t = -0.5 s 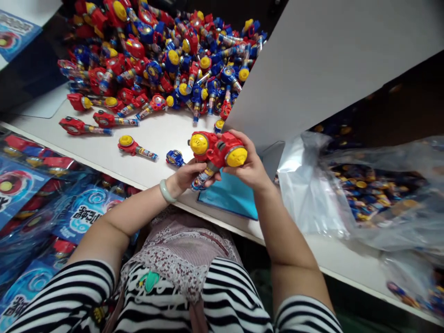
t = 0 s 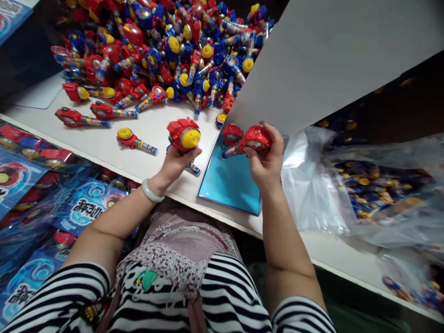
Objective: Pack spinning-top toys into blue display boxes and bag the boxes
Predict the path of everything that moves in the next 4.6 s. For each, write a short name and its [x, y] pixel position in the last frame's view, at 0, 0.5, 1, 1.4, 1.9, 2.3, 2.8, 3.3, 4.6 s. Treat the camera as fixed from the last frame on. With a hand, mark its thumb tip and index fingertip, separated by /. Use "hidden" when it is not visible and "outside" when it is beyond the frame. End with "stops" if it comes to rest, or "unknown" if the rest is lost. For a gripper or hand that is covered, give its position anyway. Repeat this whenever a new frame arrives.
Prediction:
red spinning-top toy: [255, 140] [227, 153] [231, 157] stops
red spinning-top toy: [184, 135] [197, 145] [241, 172] [225, 175] stops
blue spinning-top toy: [189, 166] [189, 166] [177, 154] [185, 143] [318, 145] [267, 150] [256, 146] [266, 152] [261, 152]
blue spinning-top toy: [199, 89] [199, 89] [199, 89] [199, 89] [199, 89] [199, 89] [197, 91] [291, 105] [284, 156]
left hand: [204, 151]/[197, 150] [204, 162]/[199, 157] [190, 167]/[191, 154] [180, 161]/[185, 156] [220, 154]/[229, 140] [194, 132]/[195, 130] [201, 112]/[200, 111] [237, 145]/[241, 135] [262, 151]/[269, 148]
right hand: [241, 149]/[254, 125] [224, 162]/[224, 147] [235, 180]/[247, 168] [222, 187]/[223, 171] [292, 148]/[326, 124] [262, 157]/[270, 141] [255, 157]/[262, 138] [282, 122]/[319, 82] [281, 163]/[283, 149]

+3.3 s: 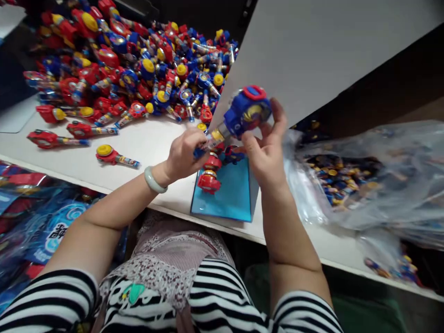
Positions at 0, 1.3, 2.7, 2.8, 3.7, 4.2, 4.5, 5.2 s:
blue spinning-top toy: [243, 113] [256, 156] hidden hidden hidden [257, 160] stops
blue spinning-top toy: hidden hidden [248, 122] [276, 138] [246, 162] [235, 170] stops
blue spinning-top toy: hidden hidden hidden hidden [241, 147] [274, 175] [258, 179] [256, 174]
red spinning-top toy: [110, 154] [110, 154] [110, 154] [110, 154] [110, 154] [110, 154] [110, 154] [87, 149]
left hand: [210, 150]/[211, 141] [238, 154]/[243, 150] [184, 115]/[189, 115] [179, 110]/[177, 107] [214, 151]/[218, 155] [189, 133]/[191, 128] [145, 155]/[144, 148] [111, 167]/[103, 153]
right hand: [240, 127]/[263, 93] [256, 162]/[256, 150] [237, 132]/[262, 98] [258, 151]/[286, 125] [228, 159]/[267, 111] [269, 181]/[281, 165] [252, 185]/[256, 170] [151, 222]/[142, 217]

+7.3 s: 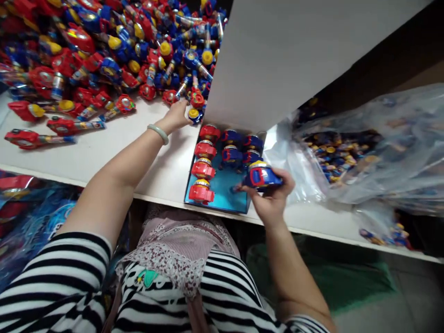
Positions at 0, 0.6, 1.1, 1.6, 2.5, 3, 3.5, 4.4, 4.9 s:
blue spinning-top toy: [261, 178] [236, 173] [226, 174] stops
blue spinning-top toy: [195, 115] [156, 125] [153, 138] [254, 195] [239, 197] [238, 203] [223, 196] stops
red spinning-top toy: hidden hidden hidden hidden [188, 100] [174, 127] [156, 123] [287, 191] [274, 187]
red spinning-top toy: [124, 105] [124, 105] [124, 105] [124, 105] [124, 105] [124, 105] [124, 105] [127, 111] [156, 115]
left hand: [192, 121]/[190, 105] [153, 123]/[146, 113] [134, 137]/[141, 117] [249, 190]/[240, 170] [192, 111]/[185, 87] [172, 138]/[173, 123] [163, 136]/[154, 118] [138, 118]/[116, 113] [173, 149]/[168, 135]
right hand: [243, 184]/[273, 165] [228, 183]/[237, 170] [224, 184]/[228, 168] [245, 208]/[272, 192] [230, 206]/[245, 199] [230, 209]/[249, 203] [226, 210]/[231, 194] [273, 192]/[285, 171] unknown

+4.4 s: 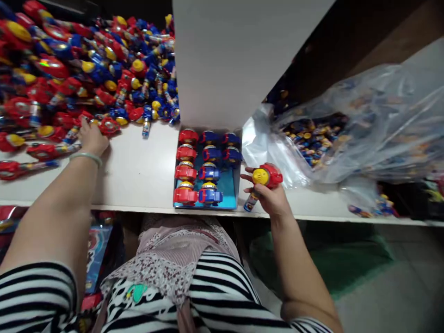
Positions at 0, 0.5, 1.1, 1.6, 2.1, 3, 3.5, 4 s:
blue display box: [208, 168] [208, 168] [208, 168] [208, 168] [208, 168] [208, 168] [217, 165] [211, 163]
red spinning-top toy: [265, 179] [253, 176] [239, 174] [231, 176] [232, 179] [232, 179] hidden hidden
red spinning-top toy: [107, 127] [129, 127] [152, 132] [166, 134] [266, 197] [231, 203] stops
left hand: [119, 132]/[96, 130] [149, 155]/[142, 143] [171, 166]/[168, 148] [184, 171]/[182, 152] [205, 186]/[207, 172] unknown

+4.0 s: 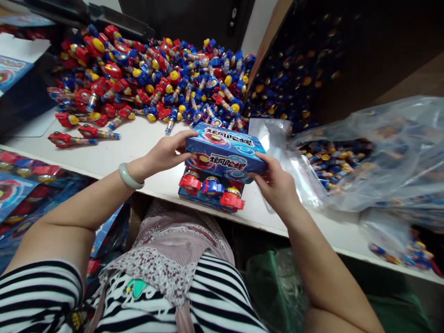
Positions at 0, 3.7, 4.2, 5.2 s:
blue display box: [221, 165] [189, 164] stops
clear plastic bag: [281, 153] [282, 155] [323, 167] [178, 82]
right hand: [251, 173]/[254, 153] [309, 153]/[304, 153] [228, 165]/[221, 172] [228, 88]/[221, 71]

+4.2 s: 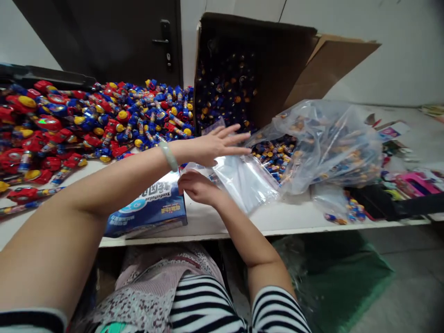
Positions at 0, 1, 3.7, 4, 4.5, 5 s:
blue display box: [147, 203] [147, 203] [154, 200] [156, 196] stops
clear plastic bag: [239, 176] [125, 135] [155, 133] stops
left hand: [221, 150]/[230, 142] [53, 120]/[57, 122] [132, 181]/[134, 180] [129, 169]/[129, 165] [133, 151]/[135, 152] [124, 169]/[126, 170]
right hand: [184, 187]/[180, 196] [157, 126]/[149, 113] unknown

